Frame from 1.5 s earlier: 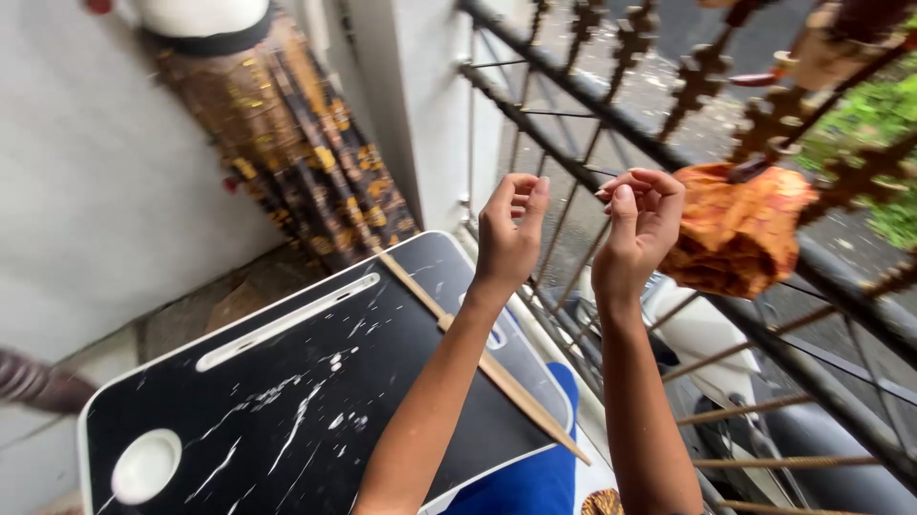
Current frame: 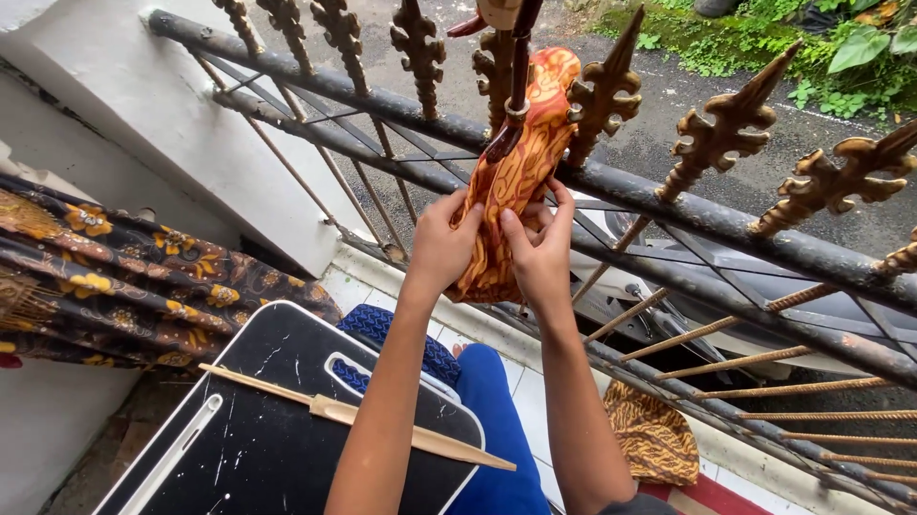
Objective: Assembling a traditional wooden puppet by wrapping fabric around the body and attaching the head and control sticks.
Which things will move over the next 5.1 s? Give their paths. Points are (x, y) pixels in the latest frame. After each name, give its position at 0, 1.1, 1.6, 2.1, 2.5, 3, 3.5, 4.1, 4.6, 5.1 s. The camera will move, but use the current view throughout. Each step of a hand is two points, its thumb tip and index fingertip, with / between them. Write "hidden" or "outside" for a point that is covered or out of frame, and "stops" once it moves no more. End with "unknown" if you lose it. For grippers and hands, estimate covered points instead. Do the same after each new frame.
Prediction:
orange and red batik fabric: (513, 179) (200, 340) outside outside outside outside outside outside outside outside
left hand: (479, 206)/(481, 200) (209, 359)/(180, 317) outside outside outside outside outside outside outside outside
right hand: (511, 211)/(547, 181) (272, 347)/(259, 296) (102, 441)/(79, 447) outside (74, 495)/outside (24, 510)/outside outside (2, 506)/(10, 514) outside (7, 502)/outside

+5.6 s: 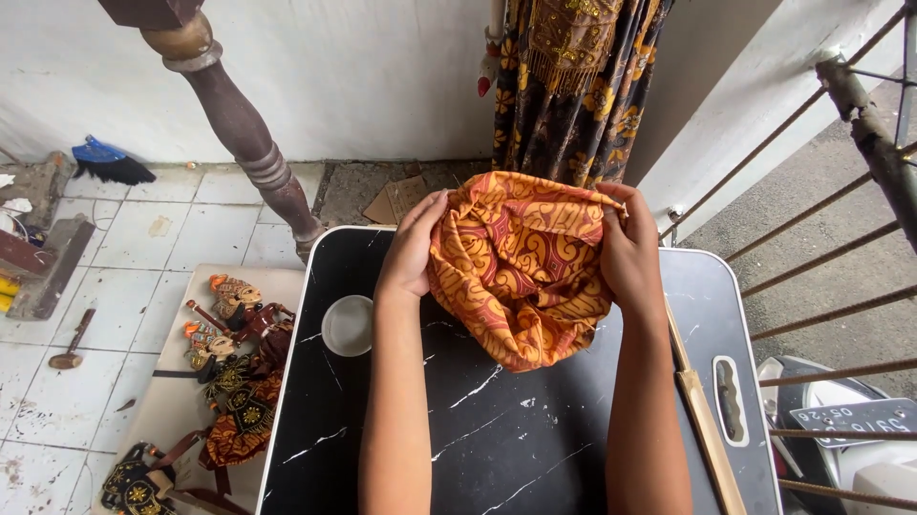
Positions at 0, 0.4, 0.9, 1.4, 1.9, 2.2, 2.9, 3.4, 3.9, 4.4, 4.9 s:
orange and red batik fabric: (523, 266) (529, 252) (513, 230) (527, 223) (533, 240) (529, 266) (533, 258) (521, 266) (514, 257) (517, 258) (518, 250)
left hand: (448, 193)/(461, 191) (504, 225)/(458, 164) (448, 198)/(428, 182) (430, 218)/(420, 179) (495, 207)/(489, 187) (457, 203)/(456, 186) (490, 222)/(507, 216) (462, 210)/(476, 207) (456, 195)/(473, 218) (490, 199)/(477, 190) (453, 191)/(468, 188)
right hand: (606, 212)/(596, 186) (572, 209)/(588, 177) (569, 213)/(613, 165) (626, 219)/(611, 182) (596, 208)/(579, 192) (586, 219)/(601, 177) (569, 219)/(603, 163) (590, 204)/(562, 211) (562, 223)/(557, 207) (584, 200)/(560, 187) (571, 209)/(583, 171)

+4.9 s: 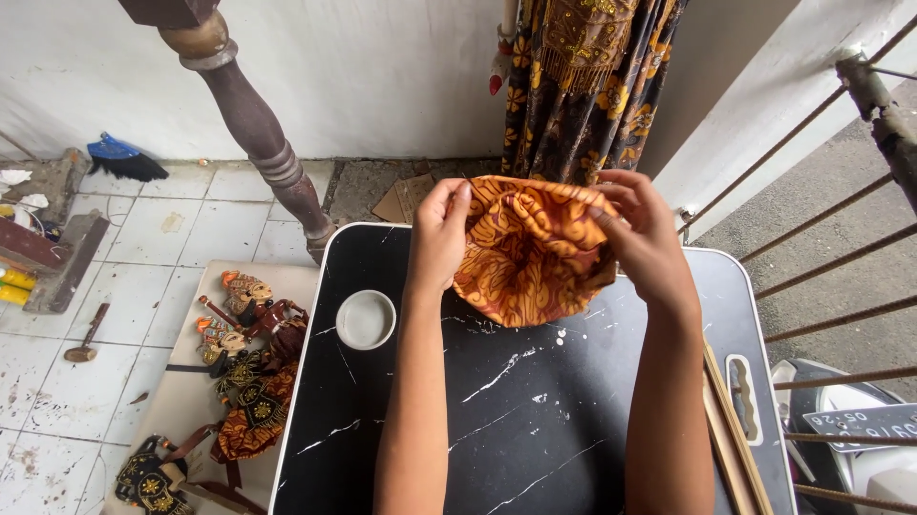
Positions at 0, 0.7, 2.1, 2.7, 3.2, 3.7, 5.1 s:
orange and red batik fabric: (532, 249) (524, 248) (520, 242) (524, 245) (535, 267) (516, 235) (543, 266)
left hand: (467, 189)/(481, 186) (435, 197)/(431, 187) (481, 185)/(489, 191) (473, 210)/(455, 201) (550, 240)/(545, 232) (465, 177)/(485, 174) (573, 280)/(555, 212)
right hand: (586, 209)/(599, 170) (626, 198)/(617, 168) (533, 247)/(548, 206) (562, 221)/(586, 167) (584, 208)/(557, 228) (557, 221)/(581, 210) (585, 202)/(571, 208)

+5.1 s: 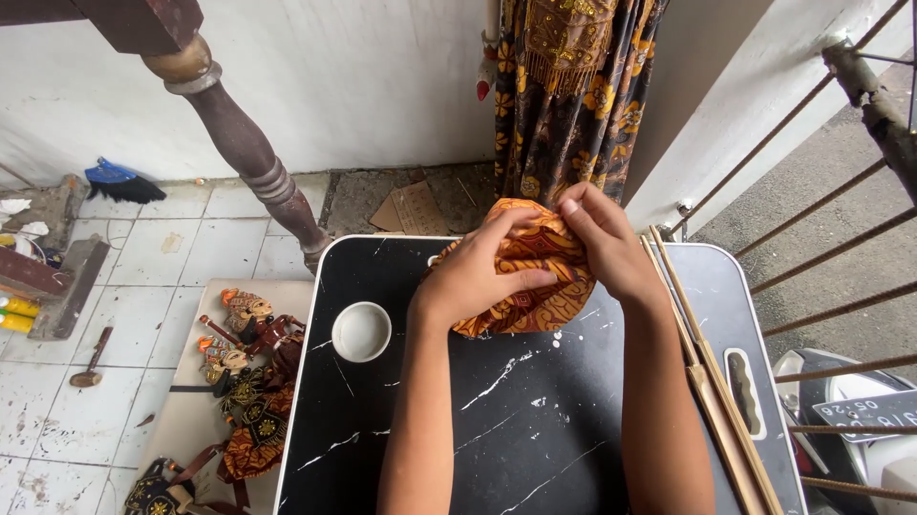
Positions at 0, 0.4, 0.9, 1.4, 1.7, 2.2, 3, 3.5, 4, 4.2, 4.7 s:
orange and red batik fabric: (530, 269) (513, 256) (509, 264) (529, 284) (512, 266) (522, 256) (509, 264) (519, 267) (540, 228) (541, 229) (513, 263)
left hand: (558, 282)/(539, 215) (485, 196)/(489, 208) (451, 205)/(469, 205) (535, 235)/(536, 222) (464, 194)/(472, 192) (500, 200)/(482, 170) (452, 209)/(465, 208) (463, 202)/(482, 205) (538, 236)/(487, 175) (500, 236)/(483, 196) (475, 206)/(485, 188)
right hand: (570, 203)/(556, 209) (531, 234)/(560, 190) (586, 197)/(574, 185) (566, 203)/(550, 202) (543, 261)/(540, 211) (578, 203)/(560, 186) (561, 214)/(555, 193) (554, 243)/(554, 242) (600, 185)/(572, 185) (601, 187)/(576, 181) (583, 219)/(596, 165)

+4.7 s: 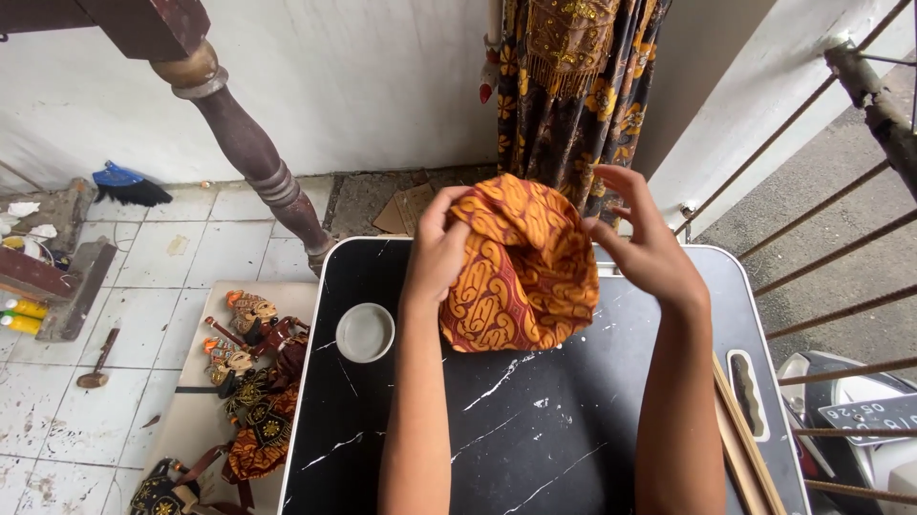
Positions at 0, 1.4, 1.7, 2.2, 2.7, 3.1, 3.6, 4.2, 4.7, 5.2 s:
orange and red batik fabric: (516, 265) (536, 261) (535, 279) (535, 275) (550, 241) (542, 246) (534, 272) (544, 267) (545, 243) (539, 262)
left hand: (478, 208)/(488, 190) (479, 219)/(493, 207) (510, 244)/(519, 218) (482, 199)/(490, 214) (509, 242)/(477, 200) (474, 201)/(479, 196) (494, 212)/(510, 222) (520, 203)/(512, 201) (503, 213)/(514, 201) (496, 207)/(515, 208)
right hand: (586, 221)/(599, 168) (582, 244)/(568, 181) (553, 259)/(544, 215) (568, 236)/(549, 231) (597, 201)/(599, 164) (601, 229)/(570, 195) (559, 240)/(542, 216) (573, 206)/(562, 219) (595, 200)/(583, 199) (573, 244)/(552, 190)

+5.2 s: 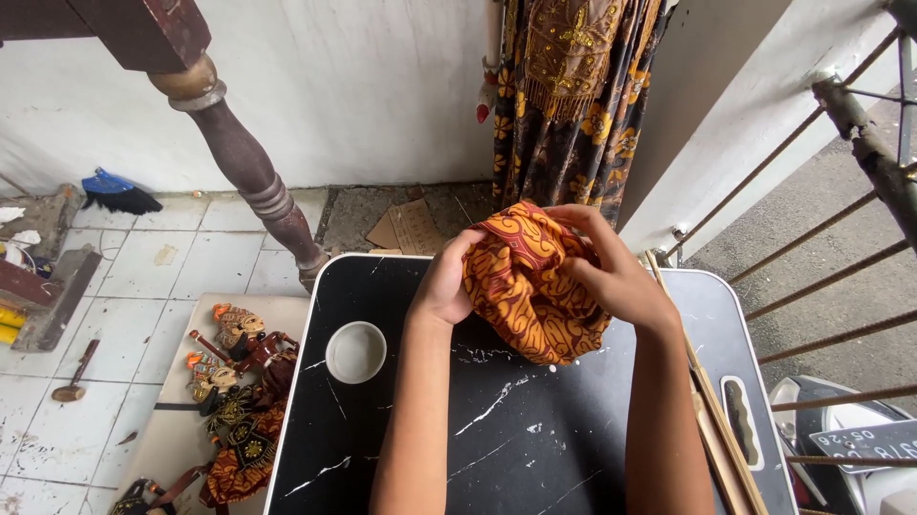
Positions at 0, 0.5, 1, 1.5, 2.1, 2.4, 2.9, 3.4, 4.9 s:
orange and red batik fabric: (533, 283) (541, 265) (540, 260) (531, 272) (533, 287) (532, 296) (559, 255) (540, 273) (567, 244)
left hand: (490, 228)/(510, 228) (507, 229)/(493, 216) (492, 225)/(508, 215) (487, 224)/(505, 221) (477, 221)/(486, 220) (478, 219)/(500, 216) (537, 259)/(526, 236) (474, 221)/(498, 222) (537, 255)/(525, 230)
right hand: (566, 267)/(546, 212) (587, 216)/(577, 221) (578, 236)/(582, 238) (558, 236)/(601, 183) (590, 226)/(576, 218) (551, 263)/(542, 272) (617, 210)/(601, 221) (587, 214)/(582, 242) (634, 209)/(627, 210)

